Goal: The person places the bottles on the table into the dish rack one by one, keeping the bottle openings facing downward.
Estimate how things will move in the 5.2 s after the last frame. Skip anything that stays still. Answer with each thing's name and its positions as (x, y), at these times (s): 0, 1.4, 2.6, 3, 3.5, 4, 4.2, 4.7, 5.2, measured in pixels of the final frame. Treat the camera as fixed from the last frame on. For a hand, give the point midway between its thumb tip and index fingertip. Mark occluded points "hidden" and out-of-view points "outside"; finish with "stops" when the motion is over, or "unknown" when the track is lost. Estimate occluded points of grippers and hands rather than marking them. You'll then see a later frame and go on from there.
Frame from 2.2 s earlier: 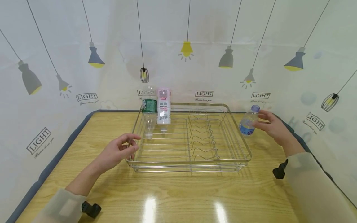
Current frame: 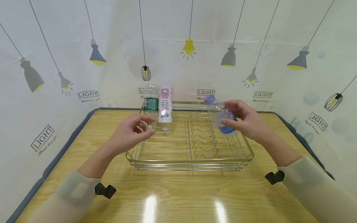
clear plastic bottle with blue label: (221, 116) (199, 130) (193, 121) (193, 121) (190, 118) (188, 116) (188, 116) (189, 117) (187, 112)
left hand: (156, 127) (194, 130) (188, 126) (188, 127) (185, 122) (184, 118) (184, 118) (185, 119) (180, 121)
right hand: (221, 113) (201, 129) (207, 114) (202, 110) (203, 107) (197, 110) (195, 110) (193, 109) (191, 104)

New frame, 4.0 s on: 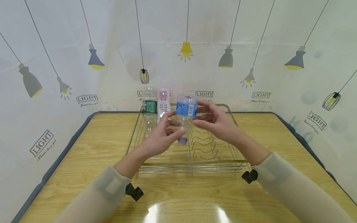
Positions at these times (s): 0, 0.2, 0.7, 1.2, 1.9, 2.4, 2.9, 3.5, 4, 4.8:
clear plastic bottle with blue label: (186, 117) (186, 117) (187, 118) (185, 113) (179, 90) (174, 86) (176, 93) (178, 105) (178, 110) (178, 110)
left hand: (182, 120) (183, 120) (183, 120) (178, 122) (142, 132) (141, 140) (141, 143) stops
right hand: (195, 112) (193, 111) (191, 111) (189, 105) (183, 84) (178, 81) (180, 87) (182, 97) (182, 101) (182, 101)

